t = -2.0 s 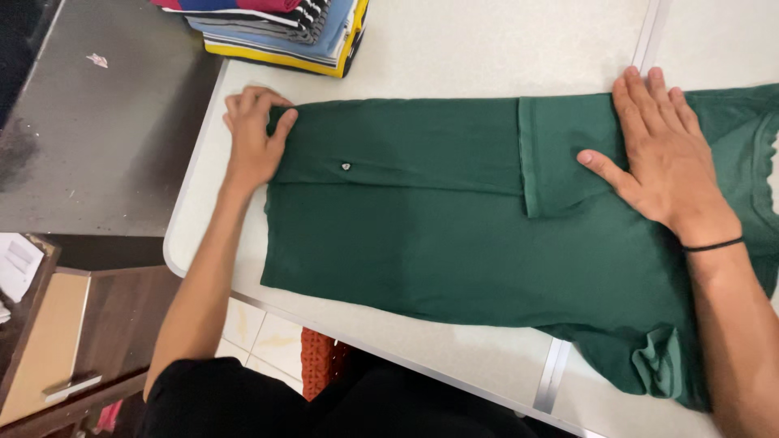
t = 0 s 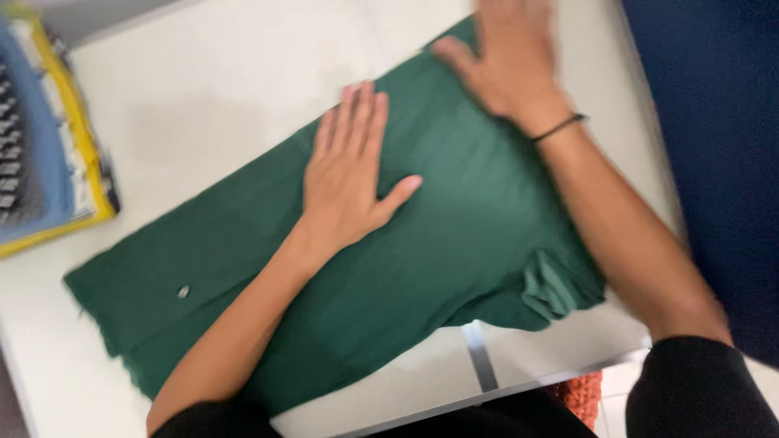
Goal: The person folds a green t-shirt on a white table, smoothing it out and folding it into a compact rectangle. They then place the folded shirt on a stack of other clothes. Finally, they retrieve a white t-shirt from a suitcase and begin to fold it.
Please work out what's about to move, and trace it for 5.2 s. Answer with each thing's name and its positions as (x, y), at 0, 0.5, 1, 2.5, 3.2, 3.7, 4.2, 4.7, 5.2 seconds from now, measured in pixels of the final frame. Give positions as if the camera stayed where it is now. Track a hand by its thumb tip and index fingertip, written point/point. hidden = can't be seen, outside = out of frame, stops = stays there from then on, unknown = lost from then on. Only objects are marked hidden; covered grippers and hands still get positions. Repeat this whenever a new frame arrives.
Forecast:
green t-shirt: (383, 231) (383, 231) (383, 231) (369, 184) (355, 183) (329, 179) (341, 202) (345, 198) (334, 204)
left hand: (415, 179)/(373, 96) (391, 195)/(337, 114) (191, 286)/(113, 246) (113, 327)/(131, 328) (135, 348)/(58, 350) (84, 344)/(64, 351) (193, 356)/(154, 334) (216, 350)/(162, 311) (230, 257)/(217, 243)
right hand: (435, 50)/outside (367, 153)/(366, 74) (365, 157)/(371, 67) unknown

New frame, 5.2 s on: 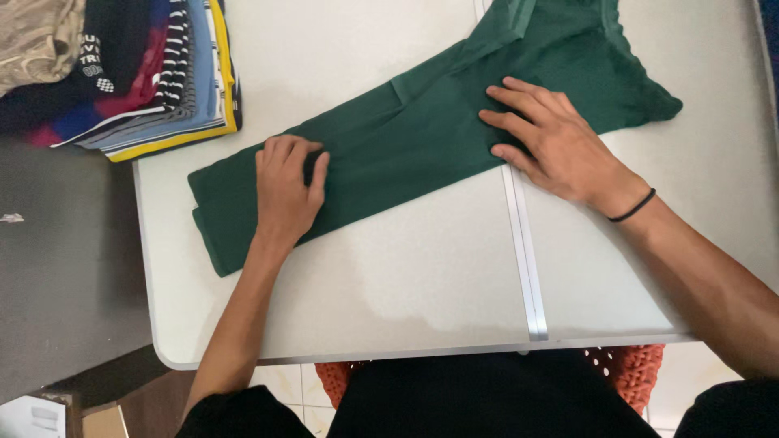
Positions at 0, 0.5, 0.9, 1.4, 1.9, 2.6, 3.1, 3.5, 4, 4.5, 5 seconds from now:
green t-shirt: (426, 134) (406, 146) (397, 150) (413, 130) (435, 137) (450, 122) (389, 141) (370, 142) (361, 154) (355, 152) (360, 148)
left hand: (330, 157)/(322, 144) (395, 108)/(376, 111) (372, 128)/(344, 112) (264, 214)/(206, 168) (451, 92)/(443, 41) outside (456, 131)/(470, 127) (423, 150)/(454, 137) (432, 148)/(429, 111) (418, 112)/(414, 95) (439, 145)/(431, 96)
right hand: (494, 152)/(486, 115) (463, 117)/(459, 80) (468, 134)/(457, 81) (446, 134)/(455, 61) (463, 132)/(474, 54) (518, 87)/(521, 57) (609, 113)/(601, 89) (619, 127)/(600, 119) (480, 173)/(488, 137) (469, 167)/(476, 157) (477, 157)/(500, 138)

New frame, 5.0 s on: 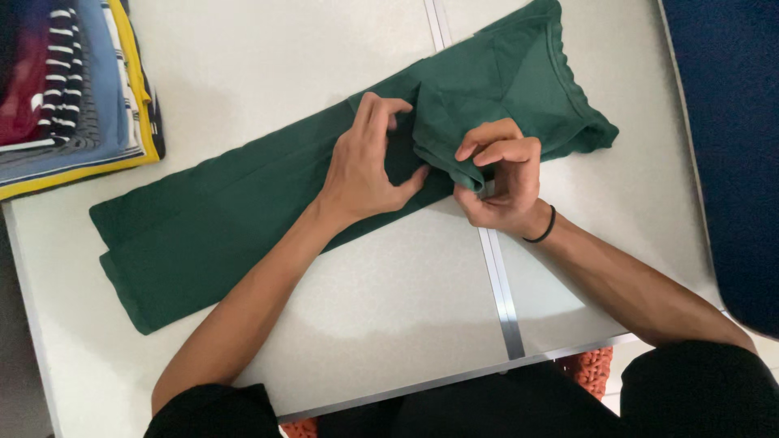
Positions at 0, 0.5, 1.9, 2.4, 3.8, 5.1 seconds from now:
green t-shirt: (329, 170) (375, 173) (379, 170) (389, 179) (383, 178) (336, 180)
left hand: (414, 163)/(404, 113) (373, 96)/(391, 87) (389, 80)/(368, 89) (402, 139)/(408, 141) (393, 114)/(390, 83) (460, 204)/(419, 93)
right hand: (457, 174)/(485, 157) (431, 197)/(442, 187) (588, 137)/(580, 112) (487, 196)/(481, 184) (418, 225)/(419, 193) (527, 152)/(578, 87)

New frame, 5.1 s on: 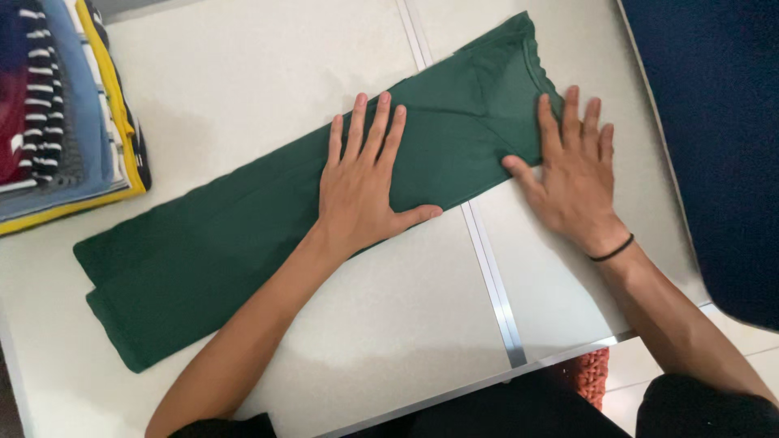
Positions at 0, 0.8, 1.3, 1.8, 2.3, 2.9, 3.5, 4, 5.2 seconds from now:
green t-shirt: (319, 195) (319, 195) (319, 195) (319, 195) (319, 195) (319, 195) (319, 195) (319, 195) (359, 179)
left hand: (442, 216)/(396, 109) (441, 223)/(372, 101) (439, 223)/(372, 102) (443, 217)/(360, 95) (439, 221)/(365, 102) (436, 220)/(362, 98) (421, 248)/(335, 126) (187, 280)/(104, 217) (64, 269)/outside
right hand: (504, 164)/(548, 100) (440, 127)/(464, 45) (392, 167)/(405, 75) (491, 58)/outside (381, 181)/(388, 90) (438, 123)/(468, 33) (408, 164)/(421, 78) (407, 155)/(428, 63) (116, 352)/(116, 345)

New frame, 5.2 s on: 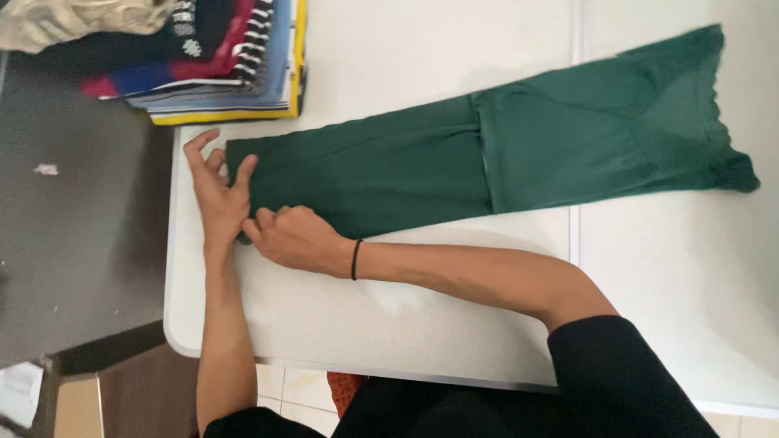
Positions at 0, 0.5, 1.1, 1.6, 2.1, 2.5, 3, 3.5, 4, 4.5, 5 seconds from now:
green t-shirt: (487, 156) (523, 149) (560, 128) (523, 133) (523, 133) (523, 133) (523, 133) (551, 128) (584, 117) (597, 102) (582, 128)
left hand: (254, 159)/(220, 133) (354, 111)/(329, 62) (533, 94)/(504, 50) (451, 210)/(428, 116) (447, 220)/(420, 120) (443, 222)/(412, 110) (412, 152)/(375, 120) (398, 139)/(374, 156) (527, 40)/(502, 52) (680, 115)/(676, 103) (543, 206)/(543, 199)
right hand: (264, 233)/(266, 227) (360, 211)/(368, 194) (511, 194)/(534, 196) (420, 186)/(435, 114) (442, 157)/(494, 76) (424, 159)/(452, 79) (473, 140)/(511, 66) (473, 146)/(526, 64) (487, 121)/(529, 51) (663, 125)/(645, 100) (669, 155)/(692, 109)

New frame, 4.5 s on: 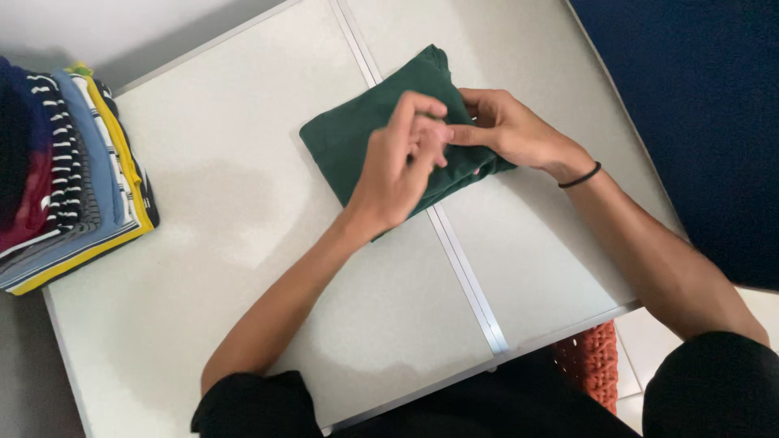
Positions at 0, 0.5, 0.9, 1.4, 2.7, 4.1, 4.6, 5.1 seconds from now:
green t-shirt: (396, 128) (404, 146) (401, 149) (392, 152) (410, 160) (341, 137) (317, 147) (321, 151)
left hand: (441, 131)/(440, 119) (397, 231)/(390, 228) (391, 232)/(384, 234) (380, 242)/(377, 237) (364, 180)/(334, 141) (262, 158)/(252, 148) (307, 237)/(292, 220) (295, 227)/(291, 230)
right hand: (444, 135)/(429, 114) (473, 148)/(471, 105) (480, 169)/(470, 162) (486, 183)/(484, 170) (404, 93)/(406, 48) (420, 127)/(421, 122) (409, 188)/(400, 170) (402, 192)/(405, 180)

